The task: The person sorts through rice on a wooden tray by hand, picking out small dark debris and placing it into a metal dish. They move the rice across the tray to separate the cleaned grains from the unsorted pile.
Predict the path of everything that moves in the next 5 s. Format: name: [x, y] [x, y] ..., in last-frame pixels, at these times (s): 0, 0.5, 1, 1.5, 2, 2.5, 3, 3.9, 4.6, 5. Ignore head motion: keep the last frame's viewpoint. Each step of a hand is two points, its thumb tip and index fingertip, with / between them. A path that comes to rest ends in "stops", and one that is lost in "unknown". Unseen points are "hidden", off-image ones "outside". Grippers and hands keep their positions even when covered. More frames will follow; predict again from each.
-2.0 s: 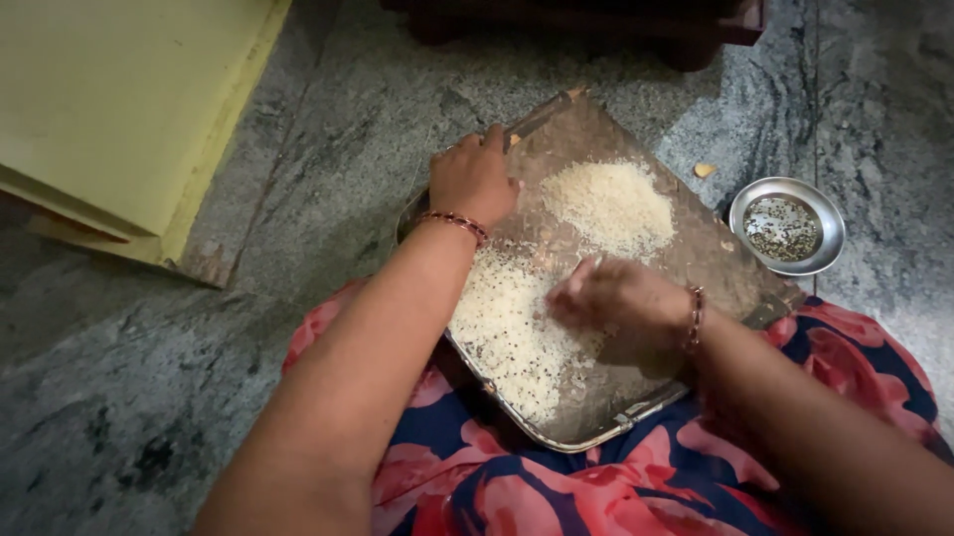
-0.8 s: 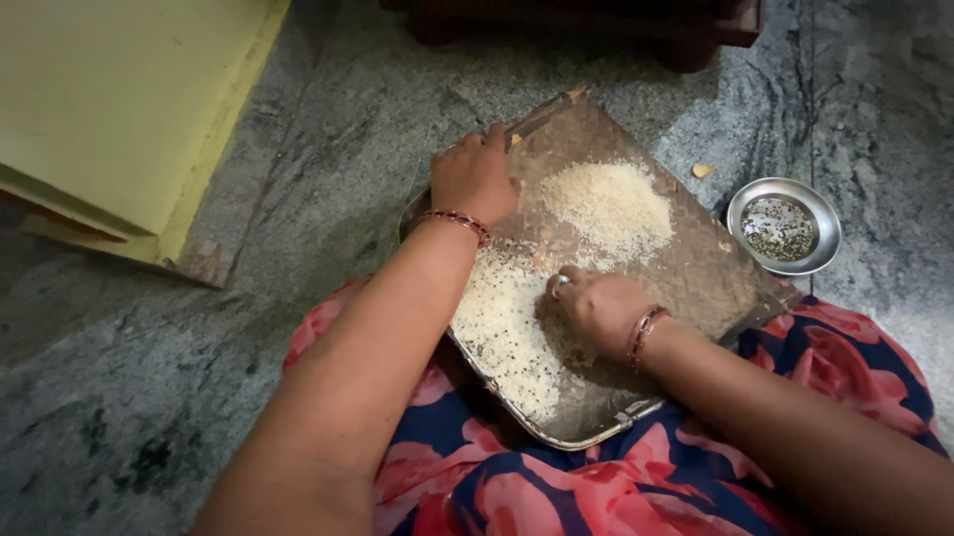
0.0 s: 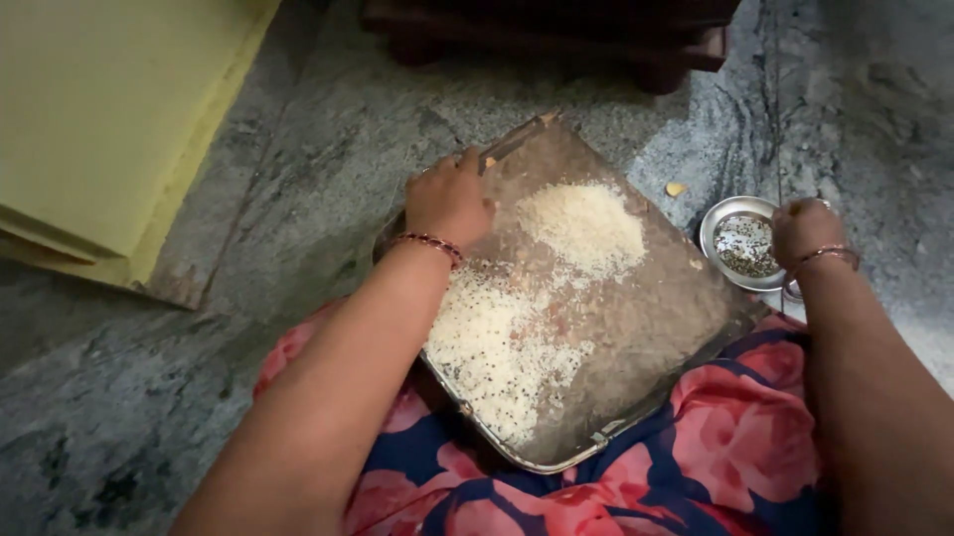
right hand: [780, 208]/[783, 215] [796, 204]/[795, 205] [616, 259]/[606, 238] [620, 259]/[612, 229] [622, 249]/[614, 221] [570, 304]/[551, 316] [593, 289]/[582, 289] [633, 255]/[632, 264] [730, 205]/[745, 182] [574, 331]/[563, 330]

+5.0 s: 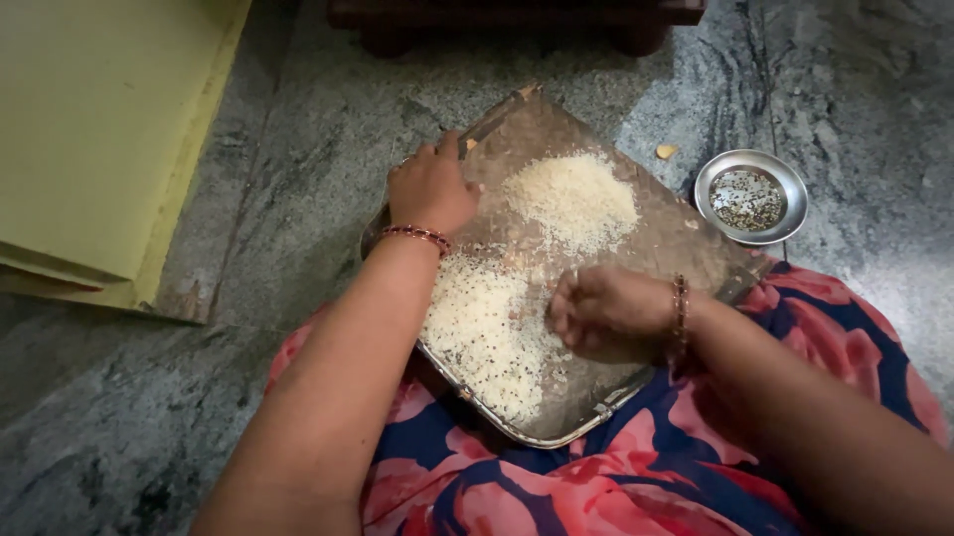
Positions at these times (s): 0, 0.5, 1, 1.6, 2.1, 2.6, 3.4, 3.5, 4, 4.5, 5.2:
right hand: [570, 317]/[558, 316] [619, 238]/[614, 233] [575, 298]/[572, 296] [575, 313]/[575, 308] [591, 341]/[601, 336] [585, 280]/[589, 286] [597, 268]/[596, 286] [598, 265]/[602, 284] [788, 174]/[800, 183] [761, 187]/[784, 174] [586, 314]/[582, 307]

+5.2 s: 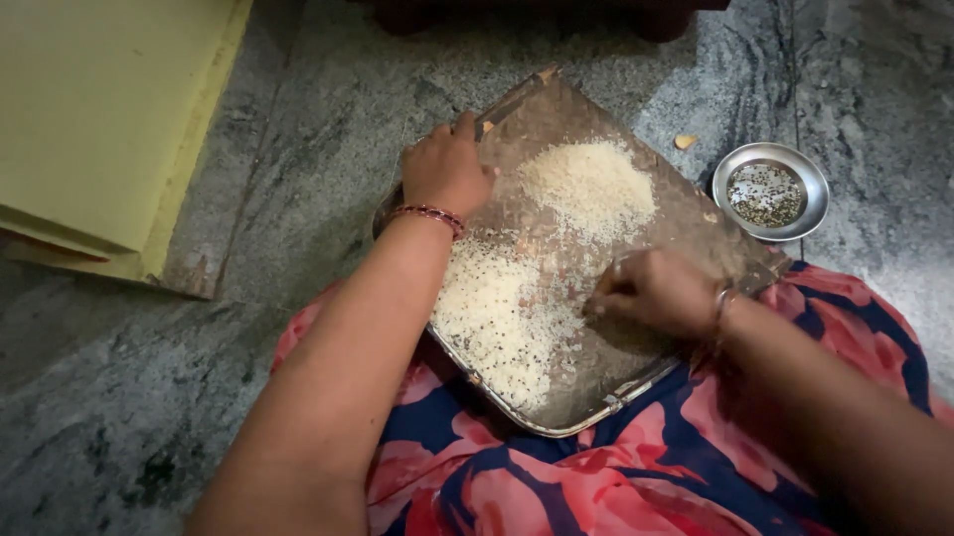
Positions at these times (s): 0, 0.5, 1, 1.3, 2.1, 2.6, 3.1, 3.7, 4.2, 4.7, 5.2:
right hand: [601, 305]/[598, 298] [580, 307]/[597, 303] [590, 297]/[595, 290] [577, 310]/[588, 306] [809, 161]/[812, 170] [750, 171]/[762, 158] [589, 308]/[605, 290] [596, 301]/[616, 283] [595, 317]/[613, 293] [610, 286]/[614, 278] [603, 310]/[607, 299]

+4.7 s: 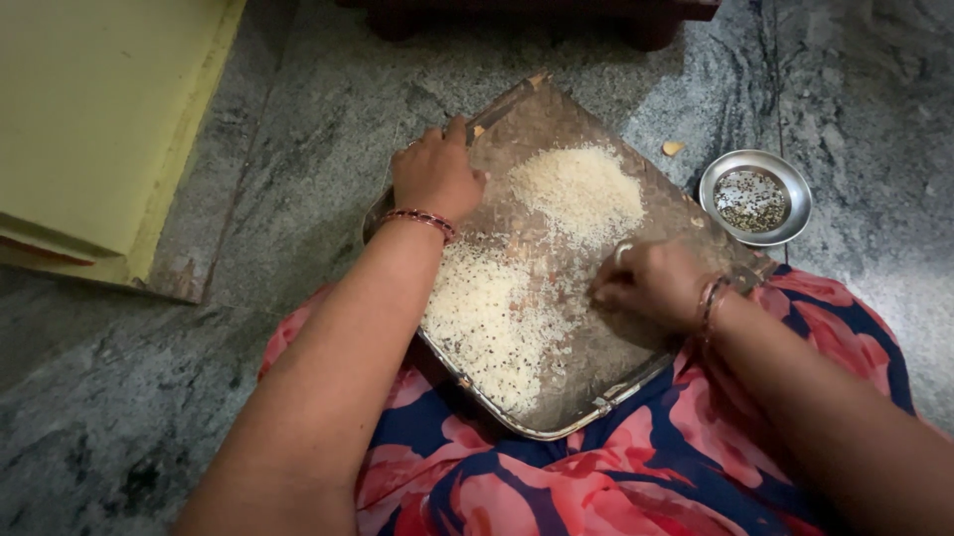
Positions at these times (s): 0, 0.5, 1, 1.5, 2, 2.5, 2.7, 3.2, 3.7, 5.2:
right hand: [601, 290]/[605, 282] [594, 314]/[599, 303] [744, 176]/[753, 174] [674, 210]/[734, 179] [591, 264]/[647, 159] [572, 283]/[610, 183] [603, 262]/[650, 168] [578, 271]/[623, 178] [607, 282]/[595, 276] [701, 204]/[705, 192]

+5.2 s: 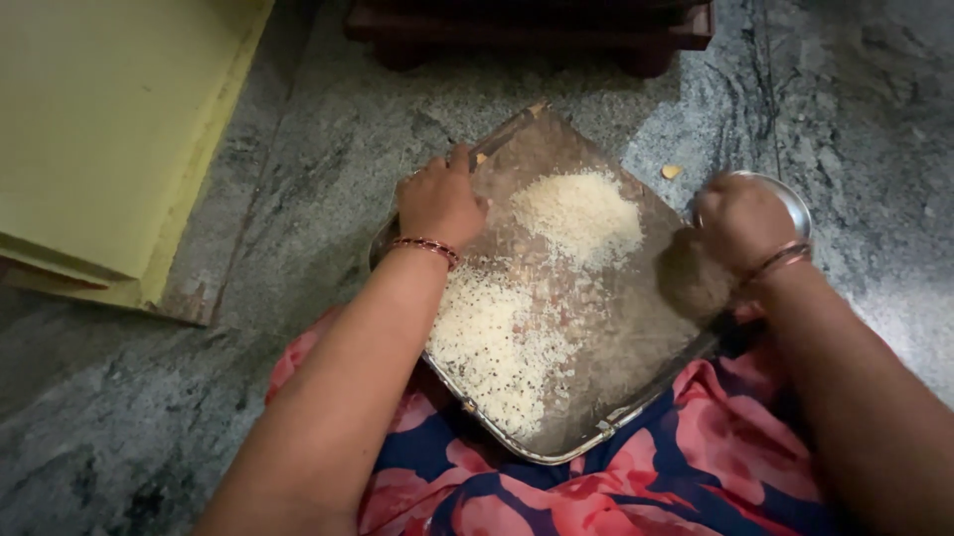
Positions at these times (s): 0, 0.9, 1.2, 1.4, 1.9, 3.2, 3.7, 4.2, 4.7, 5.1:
left hand: [482, 201]/[461, 147] [483, 201]/[465, 149] [496, 193]/[465, 162] [493, 175]/[474, 170] [481, 153]/[469, 162] [471, 159]/[474, 157] stops
right hand: [698, 225]/[702, 213] [561, 300]/[554, 337] [598, 254]/[590, 265] [574, 295]/[561, 303] [577, 240]/[564, 239] [606, 249]/[598, 246] [585, 296]/[589, 288] [585, 335]/[590, 321] [608, 295]/[615, 286] [580, 324]/[598, 327]

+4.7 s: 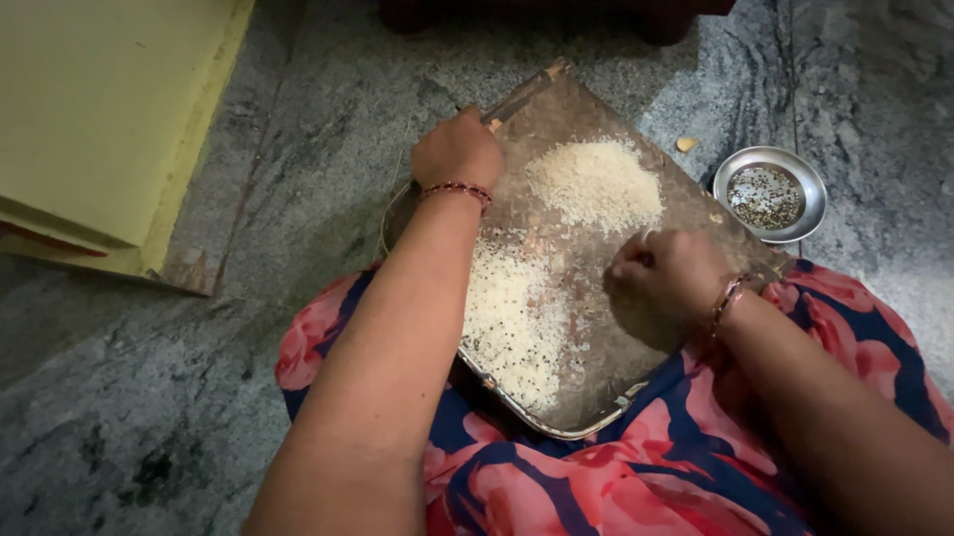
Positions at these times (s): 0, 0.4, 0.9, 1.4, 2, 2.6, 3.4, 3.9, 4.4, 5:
right hand: [617, 269]/[624, 262] [589, 299]/[605, 302] [614, 272]/[625, 264] [577, 305]/[598, 300] [584, 278]/[585, 270] [584, 260]/[586, 260] [799, 169]/[825, 154] [574, 279]/[569, 277] [563, 286]/[567, 280] [572, 277]/[576, 271]

